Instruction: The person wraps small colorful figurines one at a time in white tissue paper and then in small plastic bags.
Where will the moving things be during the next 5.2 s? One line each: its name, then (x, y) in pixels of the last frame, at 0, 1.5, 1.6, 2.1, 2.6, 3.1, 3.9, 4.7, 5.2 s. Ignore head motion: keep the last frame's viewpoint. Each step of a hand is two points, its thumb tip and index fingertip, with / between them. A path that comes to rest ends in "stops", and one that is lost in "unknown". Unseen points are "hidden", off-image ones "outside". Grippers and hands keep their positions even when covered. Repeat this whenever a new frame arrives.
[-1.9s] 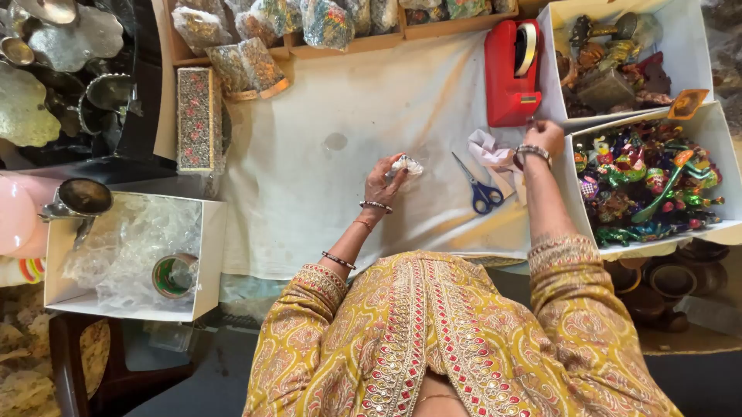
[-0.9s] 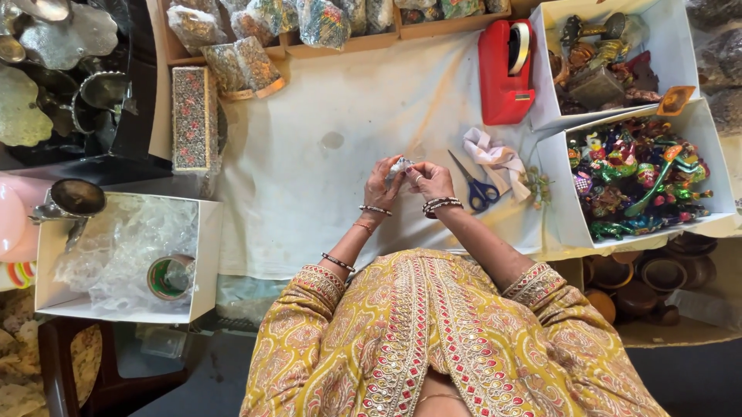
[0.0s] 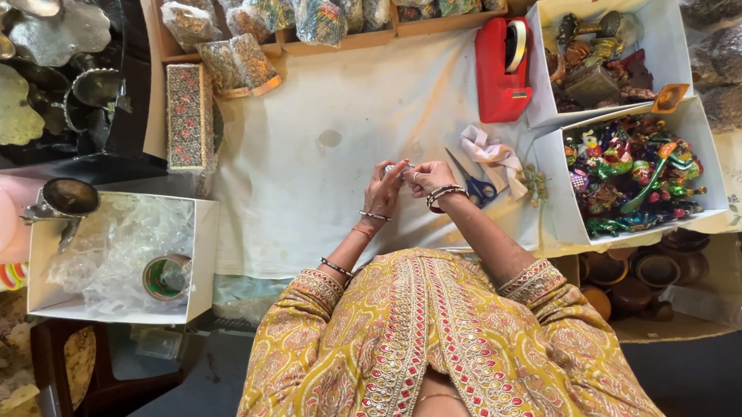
bubble-wrapped colorful figurine: (401, 170) (396, 169) (396, 170) (402, 170) (403, 164) (398, 167) (388, 165) stops
left hand: (400, 179)/(404, 161) (391, 180)/(391, 170) (392, 181)/(391, 171) (396, 179)/(396, 170) (395, 173)/(399, 165) (402, 182)/(395, 169) (384, 174)/(381, 171) (381, 177)/(380, 164) (376, 177)/(376, 163)
right hand: (405, 173)/(409, 177) (396, 168)/(399, 177) (397, 170)/(399, 178) (422, 153)/(420, 159) (416, 152)/(415, 159) (408, 155)/(406, 160) (390, 166)/(390, 171) (386, 171)/(390, 181) (385, 174)/(397, 174)

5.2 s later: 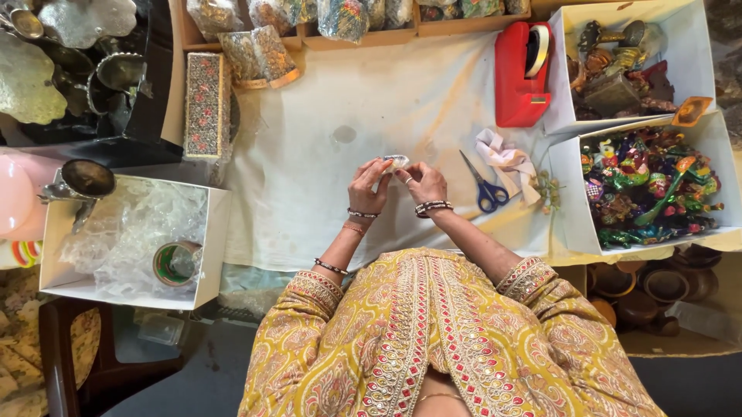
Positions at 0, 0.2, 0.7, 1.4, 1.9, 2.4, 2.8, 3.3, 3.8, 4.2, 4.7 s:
bubble-wrapped colorful figurine: (395, 163) (392, 162) (379, 170) (381, 171) (366, 149) (352, 134) (349, 63) outside outside stops
left hand: (388, 174)/(388, 160) (385, 172)/(386, 158) (369, 169)/(361, 154) (385, 189)/(372, 157) (356, 152)/(368, 154) (350, 145)/(352, 142) (346, 78)/(350, 77) outside/(344, 8) (360, 76)/(333, 56) (370, 171)/(354, 138) (389, 221)/(382, 188)
right hand: (396, 171)/(408, 172) (396, 174)/(405, 173) (427, 178)/(427, 181) (431, 182)/(430, 185) (431, 183)/(430, 185) (415, 195)/(426, 197) (414, 198)/(424, 201) (413, 193)/(419, 195) (409, 193)/(418, 197) (408, 193)/(416, 196) (405, 188)/(413, 191)

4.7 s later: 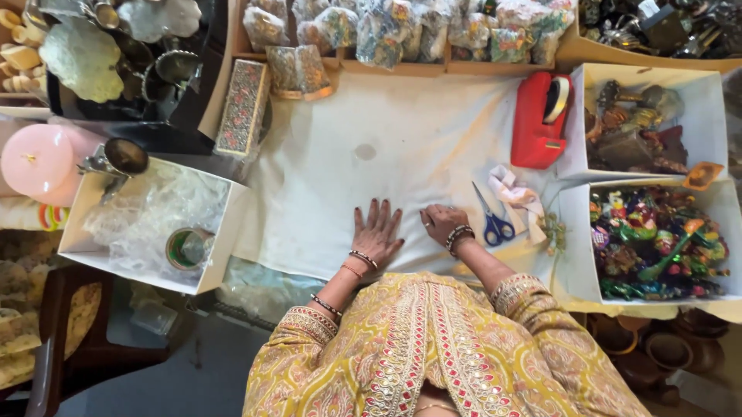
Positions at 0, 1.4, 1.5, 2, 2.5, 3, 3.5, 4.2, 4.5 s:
pale pink-white cloth: (516, 197) (450, 199) (450, 198) (453, 200) (445, 211) (407, 265) (422, 220) (422, 230) (422, 230)
left hand: (403, 241)/(400, 208) (413, 252)/(402, 227) (414, 251)/(403, 226) (405, 260)/(398, 233) (302, 240)/(294, 226) (342, 243)/(326, 215) (345, 245)/(330, 219) (381, 246)/(378, 219) (386, 244)/(383, 219)
right hand: (422, 211)/(429, 215) (444, 231)/(437, 207) (444, 230)/(439, 206) (444, 232)/(439, 210) (432, 228)/(433, 214) (386, 293)/(367, 285) (413, 246)/(415, 220) (465, 228)/(471, 215) (612, 219)/(633, 210)

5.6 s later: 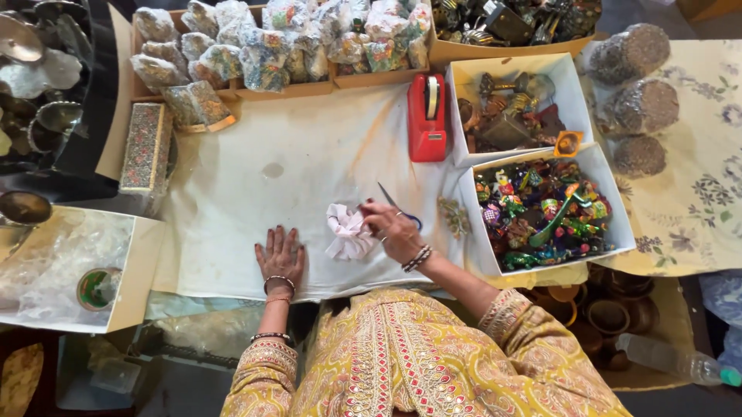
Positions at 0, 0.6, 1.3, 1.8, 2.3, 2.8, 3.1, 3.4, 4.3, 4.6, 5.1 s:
pale pink-white cloth: (348, 231) (348, 231) (340, 230) (308, 200) (306, 217) (308, 208) (329, 188) (295, 213) (353, 205) (334, 212) (342, 229)
red and green figurine: (369, 208) (302, 232) (299, 206) (304, 201) (308, 196) (315, 206) (320, 211) (320, 209) (322, 203) (311, 214) (278, 199)
left hand: (301, 248)/(293, 229) (293, 251)/(279, 228) (306, 213)/(298, 195) (302, 200)/(326, 201) (288, 192)/(310, 193) (307, 211)/(321, 207) (307, 206)/(316, 206) (293, 204)/(315, 201) (306, 208)/(309, 198) (313, 213)/(319, 214) (274, 204)/(269, 200)
right hand: (375, 225)/(370, 218) (305, 236)/(292, 218) (333, 232)/(332, 221) (295, 193)/(299, 186) (305, 223)/(288, 205) (297, 209)/(296, 195) (317, 185)/(313, 192) (283, 221)/(278, 206) (333, 186)/(336, 185) (314, 202)/(332, 204) (331, 249)/(323, 235)

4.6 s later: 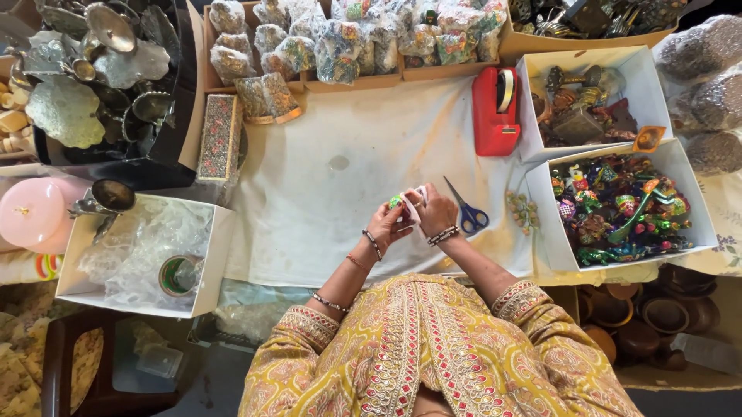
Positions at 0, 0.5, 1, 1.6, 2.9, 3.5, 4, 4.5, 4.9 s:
pale pink-white cloth: (414, 204) (420, 221) (384, 199) (392, 196) (395, 193) (407, 191) (399, 199) (388, 191) (393, 186)
red and green figurine: (397, 204) (363, 189) hidden hidden (406, 216) (394, 209) (407, 221) (400, 215) (396, 209)
left hand: (400, 203)/(403, 205) (361, 193)/(353, 189) (391, 203)/(398, 205) (391, 205)/(398, 206) (398, 203)/(406, 200) (382, 197)/(389, 197) (402, 206)/(408, 203) (390, 206)/(394, 204) (384, 198)/(392, 196)
right hand: (407, 192)/(422, 195) (418, 240)/(412, 225) (387, 204)/(385, 198) (397, 205)/(397, 197) (405, 184)/(396, 193) (402, 198)/(418, 195) (404, 187)/(400, 198) (383, 208)/(386, 201) (405, 183)/(396, 189)

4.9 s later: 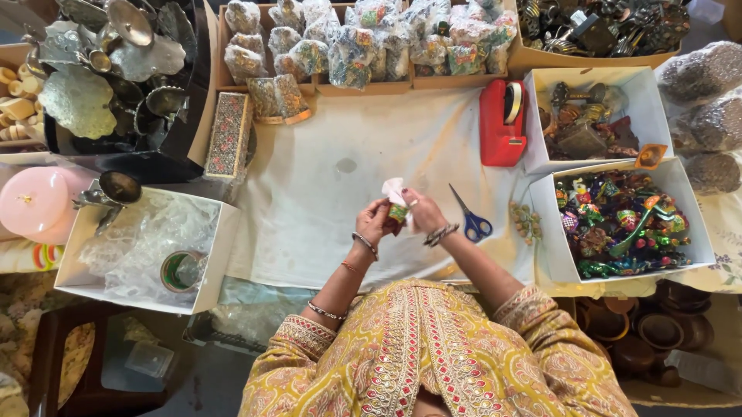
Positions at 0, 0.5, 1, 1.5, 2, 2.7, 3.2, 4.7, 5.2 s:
pale pink-white cloth: (395, 192) (390, 208) (399, 197) (391, 190) (397, 188) (395, 190) (398, 182) (405, 181) (412, 173)
red and green figurine: (397, 215) (403, 234) (395, 219) (394, 214) (393, 209) (392, 204) (392, 200) hidden (393, 193)
left hand: (386, 204)/(393, 202) (402, 217)/(405, 223) (384, 199)/(391, 196) (392, 204)/(395, 208) (382, 192)/(388, 188) (396, 203)/(402, 206) (379, 188)/(386, 184) (398, 203)/(398, 194) (387, 189)/(388, 183)
right hand: (407, 190)/(397, 196) (396, 199)/(393, 207) (404, 197)/(404, 188) (388, 203)/(389, 196) (407, 187)/(406, 185) (396, 184)/(395, 184) (407, 183)/(401, 186) (396, 197)/(396, 189) (413, 180)/(402, 188)

